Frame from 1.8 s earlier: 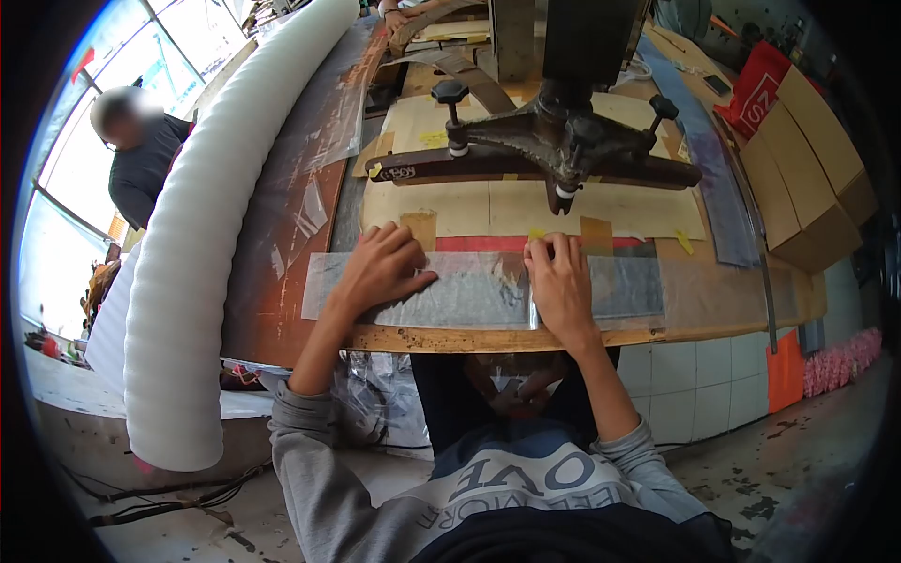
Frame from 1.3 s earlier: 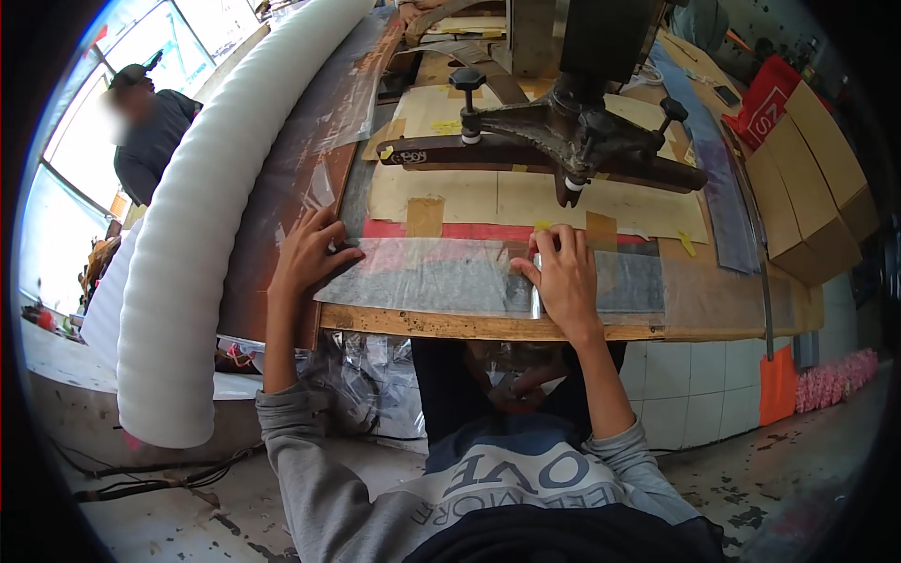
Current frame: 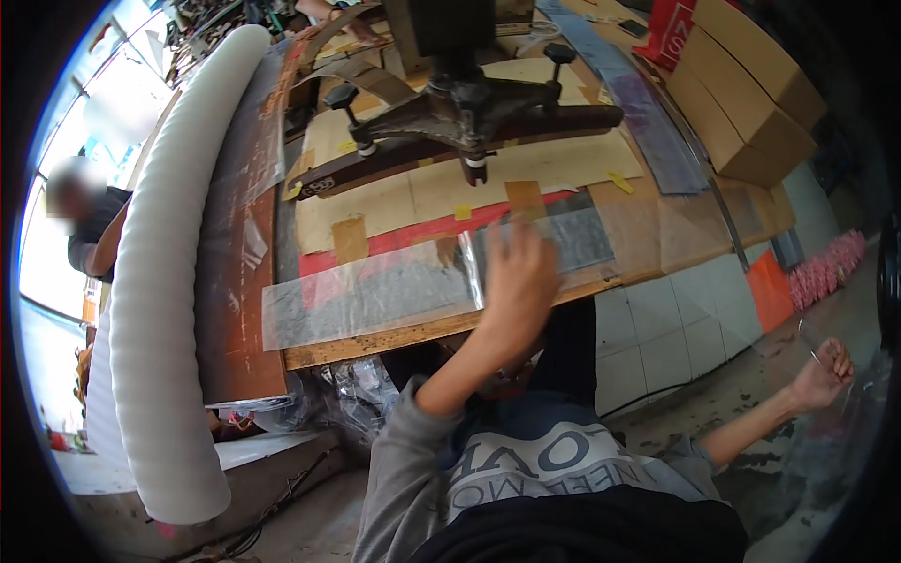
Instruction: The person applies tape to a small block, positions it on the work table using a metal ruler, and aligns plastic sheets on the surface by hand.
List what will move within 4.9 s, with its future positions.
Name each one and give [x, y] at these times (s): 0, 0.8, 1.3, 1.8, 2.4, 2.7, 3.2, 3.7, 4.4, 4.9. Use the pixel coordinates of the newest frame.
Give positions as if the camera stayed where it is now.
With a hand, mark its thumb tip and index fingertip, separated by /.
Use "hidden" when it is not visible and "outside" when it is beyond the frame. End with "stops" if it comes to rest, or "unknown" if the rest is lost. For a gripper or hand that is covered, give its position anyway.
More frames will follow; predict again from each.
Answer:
clear plastic sheet: [673, 232] [670, 230] [669, 229] [703, 262] [587, 254] [501, 302] [499, 334] [505, 356] [502, 364] [508, 395]
metal ruler: [708, 176] [708, 165] [690, 127] hidden hidden hidden hidden hidden hidden hidden
right hand: [848, 375]/[843, 381] [741, 236]/[741, 231] [698, 203]/[705, 198] [808, 314]/[815, 303] [647, 303]/[644, 269] [541, 376]/[530, 331] [543, 349]/[530, 310] [552, 365]/[554, 327] [550, 387]/[536, 385] [566, 431]/[535, 418]

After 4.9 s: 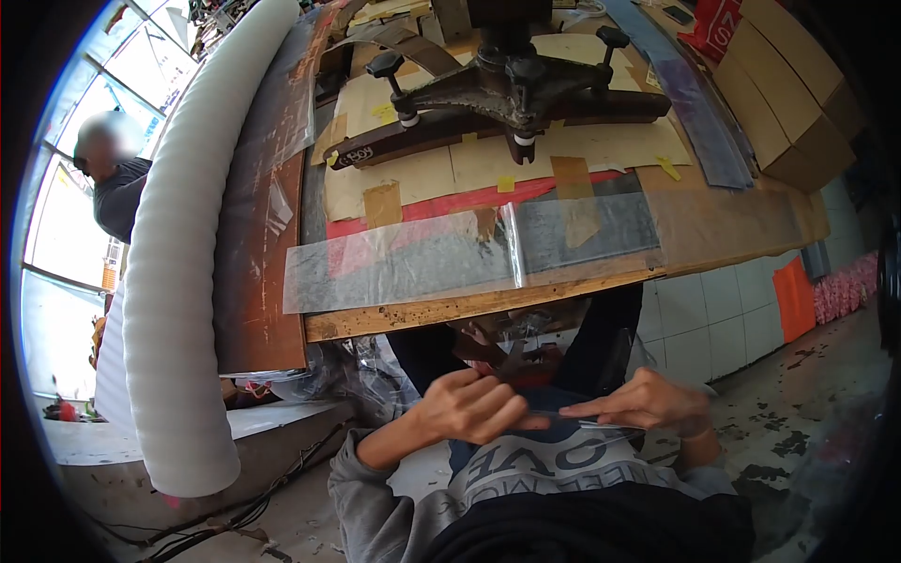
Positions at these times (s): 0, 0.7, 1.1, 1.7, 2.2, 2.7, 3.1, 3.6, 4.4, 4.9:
clear plastic sheet: [549, 387] [556, 306] [552, 298] [561, 285] [560, 288] [562, 277] [545, 284] [530, 294] [536, 288] [541, 284]
left hand: [545, 415]/[492, 413] [509, 321]/[546, 286] [494, 268]/[532, 235] [496, 257]/[523, 238] [522, 256]/[531, 235] [494, 253]/[524, 219] [509, 244]/[516, 210] [504, 239]/[498, 200] [506, 245]/[506, 208] [503, 236]/[513, 204]
right hand: [598, 426]/[569, 411] [584, 265]/[576, 281] [590, 253]/[584, 243] [652, 358]/[653, 341] [607, 410]/[599, 399] [540, 273]/[560, 238] [543, 269]/[559, 232] [539, 261]/[554, 224] [541, 267]/[561, 231] [549, 263]/[566, 229]

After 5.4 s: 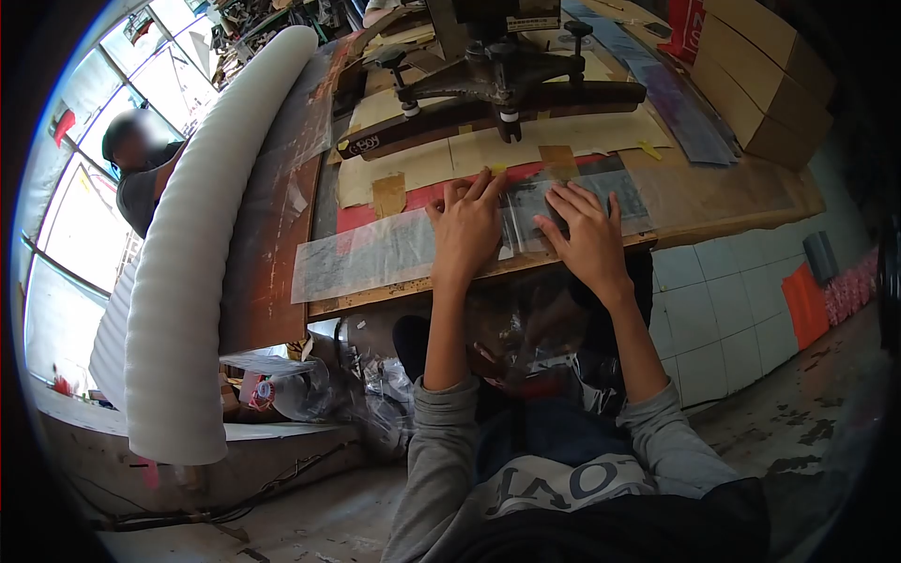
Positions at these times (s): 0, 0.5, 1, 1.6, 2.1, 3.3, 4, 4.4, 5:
clear plastic sheet: [535, 251] [535, 246] [532, 233] [529, 224] [532, 234] [531, 233] [531, 227] [531, 226] [531, 234]
left hand: [494, 202]/[501, 175] [492, 205]/[497, 175] [490, 199]/[490, 169] [488, 200]/[487, 168] [507, 234]/[497, 197] [510, 245]/[500, 207] [512, 243]/[501, 205] [508, 241]/[501, 205] [493, 252]/[504, 211]
right hand: [539, 221]/[552, 194] [538, 218]/[552, 193] [541, 215]/[550, 192] [539, 217]/[547, 191] [541, 217]/[548, 189] [559, 223]/[555, 197] stops

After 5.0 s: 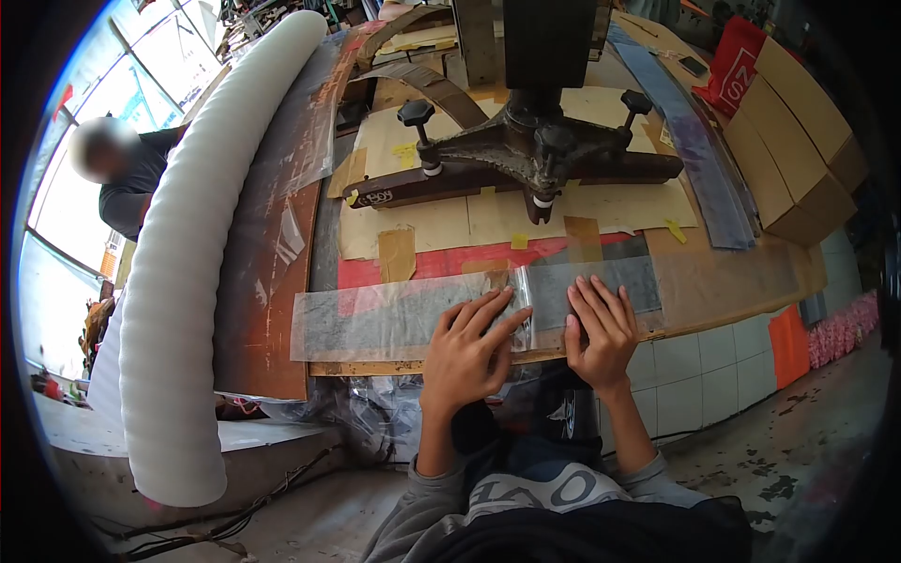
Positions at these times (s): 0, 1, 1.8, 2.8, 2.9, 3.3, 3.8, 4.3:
clear plastic sheet: [546, 331] [566, 327] [568, 325] [572, 334] [571, 334] [561, 301] [560, 312] [561, 310]
left hand: [506, 345]/[523, 308] [534, 333]/[549, 310] [541, 398]/[561, 382] [555, 390]/[573, 365] [554, 388]/[572, 365] [537, 337]/[553, 309] [530, 329]/[546, 301] [522, 320]/[539, 293]
right hand: [575, 319]/[574, 291] [615, 300]/[604, 271] [576, 245]/[573, 222] [582, 271]/[573, 247] [580, 259]/[572, 237] [567, 209]/[575, 199] [554, 263]/[558, 233] [556, 251]/[558, 225]

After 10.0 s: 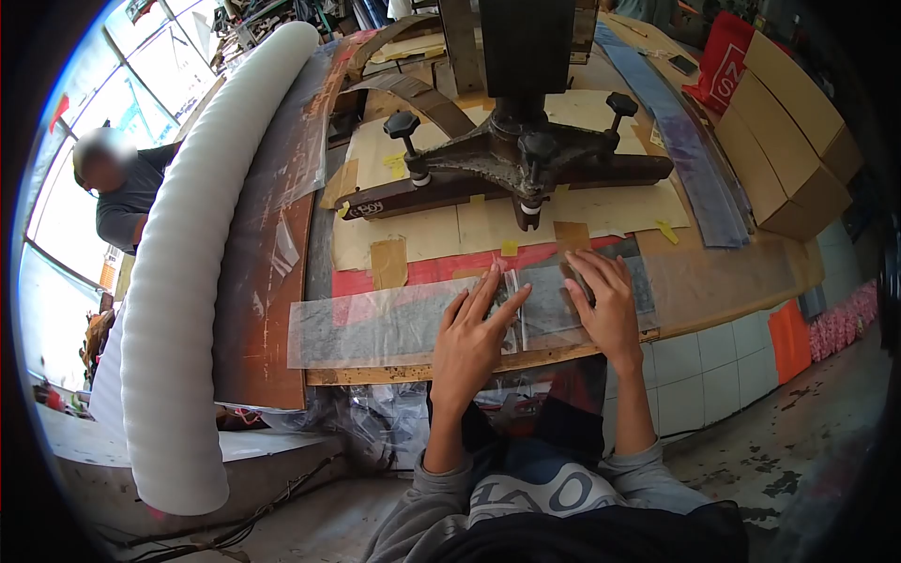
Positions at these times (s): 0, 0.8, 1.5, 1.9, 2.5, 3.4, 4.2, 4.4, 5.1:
clear plastic sheet: [546, 317] [542, 322] [554, 340] [557, 346] [551, 322] [565, 288] [570, 282] [569, 283] [559, 339]
left hand: [504, 320]/[525, 285] [491, 327]/[516, 297] [511, 422]/[532, 393] [511, 411]/[529, 385] [520, 291]/[492, 248] [501, 226]/[493, 197] [506, 226]/[512, 218] [504, 229]/[514, 223] [499, 334]/[513, 317]
right hand: [570, 283]/[573, 258] [587, 273]/[580, 252] [570, 276]/[572, 247] [568, 275]/[568, 250] [561, 269]/[568, 243] [631, 240]/[622, 225] [624, 250]/[616, 237] [622, 253]/[614, 241] [589, 341]/[585, 329]

